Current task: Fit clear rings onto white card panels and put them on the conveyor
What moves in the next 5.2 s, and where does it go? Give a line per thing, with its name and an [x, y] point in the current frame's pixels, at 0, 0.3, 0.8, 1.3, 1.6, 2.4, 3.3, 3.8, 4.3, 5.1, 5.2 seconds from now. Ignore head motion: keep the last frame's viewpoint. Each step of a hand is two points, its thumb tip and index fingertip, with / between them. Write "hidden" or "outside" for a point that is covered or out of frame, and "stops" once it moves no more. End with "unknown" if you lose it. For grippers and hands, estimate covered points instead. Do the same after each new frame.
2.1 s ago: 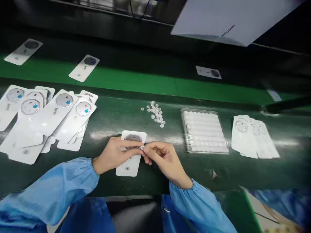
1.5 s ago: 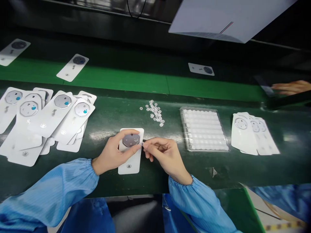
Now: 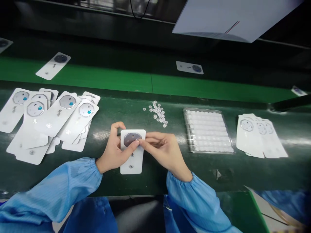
white card panel with round camera plate: [132, 151] [120, 143] [126, 66] [131, 50] stops
white card panel with round camera plate: [53, 65] [53, 65] [37, 63] [7, 49] [132, 130] [138, 148] [138, 148] [138, 148] [136, 147] [134, 151] [134, 153]
small clear ring: hidden hidden hidden hidden hidden hidden hidden hidden [164, 124] [145, 143] [146, 143]
left hand: [138, 141]/[124, 131] [133, 124]/[118, 117] [48, 66]/[22, 49] outside [140, 121]/[135, 115] [147, 143]/[143, 143] [147, 142]/[144, 141] [147, 141]/[137, 128] [141, 141]/[137, 125] [145, 143]/[148, 143] [146, 144]/[149, 145]
right hand: [137, 140]/[136, 135] [131, 145]/[126, 139] [131, 76]/[131, 74] [149, 120]/[141, 121] [138, 137]/[129, 137] [152, 143]/[145, 136] [208, 146]/[201, 151] [205, 153]/[200, 147] [164, 125]/[160, 129] [149, 145]/[146, 145] [151, 148]/[144, 146]

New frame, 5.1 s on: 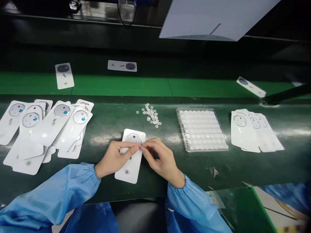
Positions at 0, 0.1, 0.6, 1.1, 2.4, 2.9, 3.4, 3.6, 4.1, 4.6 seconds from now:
white card panel with round camera plate: [130, 156] [130, 157] [129, 159] [130, 156] [129, 157] [137, 77] [112, 67] stops
white card panel with round camera plate: [122, 66] [122, 66] [122, 66] [122, 66] [122, 66] [70, 56] [91, 52] [129, 136] [132, 158] [133, 160]
left hand: [139, 147]/[143, 147] [140, 149]/[144, 149] [143, 153]/[143, 154] [143, 155]/[143, 148] [140, 149]/[135, 151] [103, 60]/[98, 50] [119, 63]/[117, 65] [134, 118]/[130, 119] [135, 148]/[131, 153] [135, 150]/[132, 155]
right hand: [144, 148]/[141, 149] [146, 151]/[138, 150] [143, 153]/[141, 155] [143, 150]/[142, 156] [141, 149]/[136, 152] [139, 72]/[139, 78] [139, 105]/[135, 103] [139, 128]/[133, 126] [142, 149]/[132, 144] [143, 149]/[133, 142]

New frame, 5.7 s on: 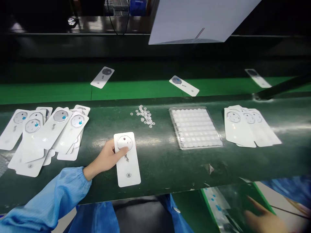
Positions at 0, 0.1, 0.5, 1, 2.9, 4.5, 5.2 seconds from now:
white card panel with round camera plate: [127, 159] [130, 159] [157, 168] [173, 179] [46, 78] [46, 78] hidden
white card panel with round camera plate: [184, 85] [184, 85] [184, 85] [184, 85] [142, 98] [131, 160] [125, 155]
left hand: [130, 147]/[129, 148] [132, 148]/[130, 148] [150, 153]/[144, 128] [151, 148]/[153, 149] [106, 163]/[104, 145] [136, 150]/[137, 136] [146, 139]/[135, 128]

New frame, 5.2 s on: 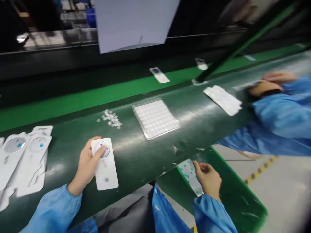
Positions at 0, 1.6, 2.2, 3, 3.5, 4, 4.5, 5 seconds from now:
white card panel with round camera plate: [105, 163] outside outside outside outside hidden hidden hidden
white card panel with round camera plate: [159, 75] [139, 74] [96, 162] [98, 164] [98, 165] [96, 164] [97, 164] [97, 162]
small clear ring: hidden hidden hidden hidden hidden hidden [117, 130] [130, 193]
left hand: [110, 144]/[104, 135] [147, 89]/[141, 87] [93, 149]/[96, 145] [93, 151]/[99, 148] [92, 150]/[98, 148] [95, 148]/[93, 138] [96, 150]/[96, 141] [94, 148]/[85, 136]

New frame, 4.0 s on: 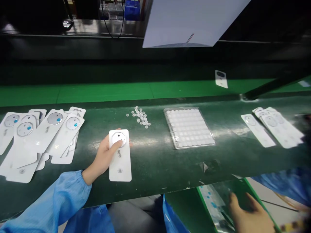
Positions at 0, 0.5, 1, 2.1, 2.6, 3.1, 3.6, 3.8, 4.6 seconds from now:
white card panel with round camera plate: [120, 155] [119, 156] [120, 152] [124, 162] [122, 161] [122, 160] [122, 160] [123, 163] [121, 163]
small clear ring: hidden [145, 127] [149, 193] [136, 156] [132, 151] [129, 149] [129, 148] [131, 149] [135, 155]
left hand: [125, 139]/[120, 128] [126, 141]/[123, 132] [123, 139]/[112, 125] [136, 161]/[138, 149] [138, 164]/[114, 126] [130, 152]/[122, 131] [129, 149]/[124, 131] [128, 149]/[127, 134] [135, 158]/[139, 151]
right hand: [228, 183]/[224, 180] [145, 127]/[144, 129] [157, 200]/[147, 195] [134, 159]/[136, 162] [131, 152]/[132, 156] [129, 149]/[128, 148] [133, 151]/[129, 144] [133, 150]/[130, 148] [132, 151]/[137, 159]

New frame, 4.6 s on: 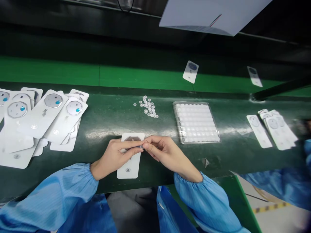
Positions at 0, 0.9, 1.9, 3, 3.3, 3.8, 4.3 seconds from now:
white card panel with round camera plate: [130, 155] [129, 155] [122, 79] [106, 59] stops
white card panel with round camera plate: [66, 120] [66, 120] [62, 120] [119, 141] [119, 143] [118, 141] [119, 140]
small clear ring: [142, 147] [135, 142] hidden hidden hidden hidden hidden
left hand: [142, 151]/[146, 144] [137, 148]/[123, 116] [88, 111]/[70, 92] [122, 129]/[122, 129] [122, 129]/[123, 128] [121, 128]/[120, 128] [121, 127]/[118, 126]
right hand: [142, 143]/[143, 151] [136, 142]/[137, 148] [125, 78]/[127, 83] [121, 128]/[121, 125] [127, 130]/[118, 128] [132, 123]/[132, 126] [235, 178]/[221, 170]

